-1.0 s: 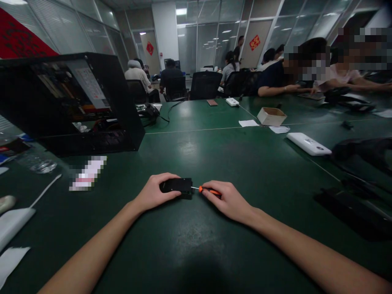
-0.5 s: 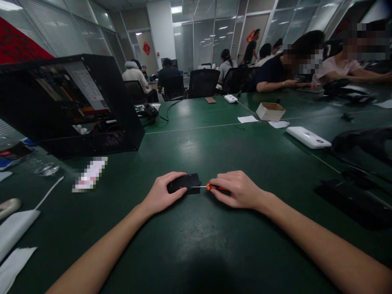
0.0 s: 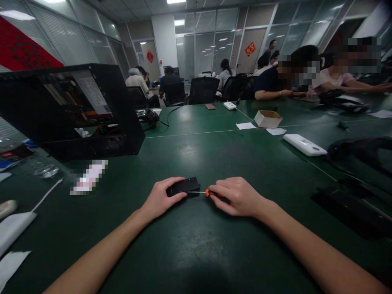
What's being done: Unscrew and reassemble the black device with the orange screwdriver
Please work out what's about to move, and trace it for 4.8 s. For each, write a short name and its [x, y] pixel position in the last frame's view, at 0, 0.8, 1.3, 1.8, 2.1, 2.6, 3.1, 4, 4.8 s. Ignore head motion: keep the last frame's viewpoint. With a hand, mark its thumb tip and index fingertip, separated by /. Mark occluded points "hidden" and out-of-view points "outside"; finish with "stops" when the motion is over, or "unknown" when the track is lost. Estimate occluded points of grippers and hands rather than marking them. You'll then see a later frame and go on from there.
orange and black screwdriver: [209, 193] [201, 196] [202, 194] [200, 193] [213, 183] [208, 186] [198, 194] [174, 217] [174, 217]
black device cover: [183, 187] [183, 186] [185, 187] [184, 186] [177, 177] [167, 176] [165, 170] [188, 191] [306, 152]
black device base with green circuit board: [185, 193] [185, 193] [185, 193] [185, 193] [185, 193] [185, 193] [178, 195] [300, 166] [300, 166]
left hand: [186, 194]/[186, 180] [187, 195]/[186, 180] [187, 196]/[186, 181] [187, 194]/[186, 180] [179, 183]/[179, 173] [168, 173]/[168, 173] [164, 168]/[162, 167] [186, 189]/[187, 188] [189, 199]/[196, 199]
right hand: [212, 197]/[209, 194] [204, 200]/[201, 196] [205, 199]/[204, 195] [204, 197]/[201, 196] [217, 188]/[214, 184] [209, 192]/[209, 186] [177, 204]/[175, 186] [246, 157]/[243, 152] [294, 153]/[295, 146]

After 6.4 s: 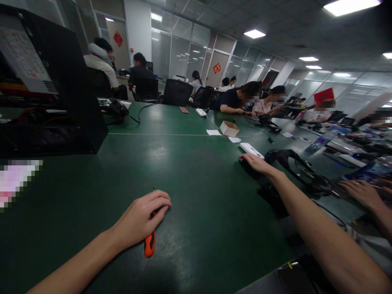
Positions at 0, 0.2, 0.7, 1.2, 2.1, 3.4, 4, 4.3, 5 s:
orange and black screwdriver: [151, 230] [151, 230] [154, 228] [169, 197] [191, 186] [180, 222] [177, 192] [168, 192] [162, 181]
black device cover: [284, 200] [284, 200] [284, 200] [228, 187] [162, 211] hidden [165, 215] [163, 214] [164, 211]
black device base with green circuit board: [281, 206] [281, 206] [281, 206] [226, 192] [160, 217] hidden [165, 220] [163, 220] [163, 216]
left hand: [167, 208]/[174, 210] [168, 209]/[175, 209] [154, 212]/[161, 218] [159, 197]/[164, 195] [168, 212]/[170, 187] unknown
right hand: [244, 155]/[239, 159] [243, 155]/[240, 156] [280, 185]/[281, 178] [230, 199]/[231, 193] [205, 172]/[199, 173] [163, 223]/[182, 218] [173, 188]/[177, 191] [166, 187]/[162, 190] [161, 177]/[158, 180]

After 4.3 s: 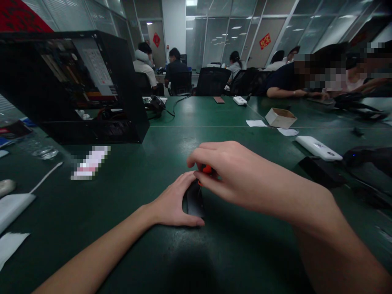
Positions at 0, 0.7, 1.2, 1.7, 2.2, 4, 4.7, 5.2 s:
orange and black screwdriver: [203, 177] [197, 170] [196, 170] [196, 173] [192, 175] [249, 176] [199, 171] [205, 175]
left hand: [204, 228]/[202, 175] [204, 225]/[201, 177] [205, 224]/[204, 174] [205, 223]/[204, 177] [205, 221]/[204, 178] [155, 240]/[155, 219] [196, 204]/[198, 174] [198, 196]/[201, 174]
right hand: [199, 174]/[194, 176] [193, 164]/[190, 167] [194, 161]/[193, 166] [196, 164]/[194, 169] [195, 166]/[192, 170] [261, 172]/[278, 158] [202, 165]/[201, 151] [210, 171]/[212, 162]

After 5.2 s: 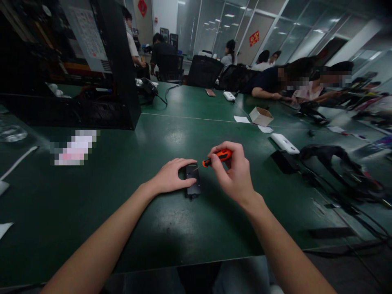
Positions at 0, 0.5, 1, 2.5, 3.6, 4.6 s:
orange and black screwdriver: [208, 162] [210, 165] [200, 157] [232, 175] [235, 169] [231, 169]
left hand: [195, 180]/[197, 162] [197, 175]/[198, 162] [198, 178]/[200, 162] [203, 190]/[205, 178] [204, 185]/[205, 173] [204, 185]/[204, 173]
right hand: [213, 158]/[215, 150] [214, 162]/[216, 156] [193, 152]/[191, 156] [235, 171]/[229, 172] [238, 172]/[228, 173] [232, 173]/[225, 174]

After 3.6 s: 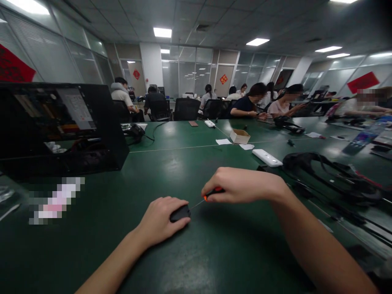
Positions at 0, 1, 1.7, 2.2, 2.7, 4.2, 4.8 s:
orange and black screwdriver: [207, 197] [203, 198] [204, 201] [196, 203] [189, 204] [193, 197] [190, 200]
black device cover: [178, 213] [178, 212] [175, 209] stops
left hand: [187, 220]/[188, 205] [188, 220]/[187, 205] [186, 215]/[184, 203] [185, 215]/[184, 199] [183, 215]/[181, 199] [183, 216]/[180, 203] [180, 215]/[177, 204]
right hand: [209, 200]/[203, 203] [205, 202]/[202, 204] [199, 210]/[207, 202] [192, 208]/[197, 206] [190, 210]/[189, 205] [194, 202]/[192, 197] [192, 205]/[188, 200]

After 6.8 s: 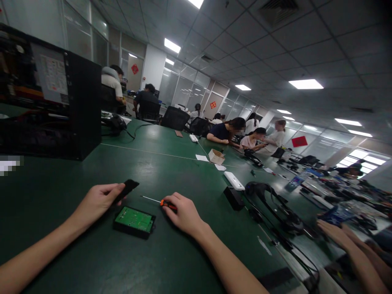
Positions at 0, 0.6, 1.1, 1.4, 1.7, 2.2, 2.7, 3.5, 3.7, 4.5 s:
orange and black screwdriver: [164, 203] [164, 205] [118, 241] stops
black device cover: [124, 191] [131, 194] [125, 195] [125, 192] [121, 189] [122, 185] [145, 209] [243, 230] [281, 228] [252, 225]
black device base with green circuit board: [134, 221] [134, 221] [138, 221] [137, 222] [161, 207] [251, 221] [250, 230] stops
left hand: [127, 186]/[127, 197] [141, 185]/[137, 188] [123, 203]/[127, 191] [122, 198]/[125, 186] [117, 194]/[121, 183] [119, 190]/[121, 183] [134, 208]/[135, 207] [137, 223]/[139, 227] stops
right hand: [164, 209]/[162, 204] [161, 210]/[161, 204] [130, 245]/[138, 207] [133, 241]/[136, 213] [161, 220]/[162, 198] [248, 225]/[252, 214] [175, 216]/[172, 198] [247, 224]/[240, 219] [280, 222]/[281, 217] [246, 219]/[247, 215]

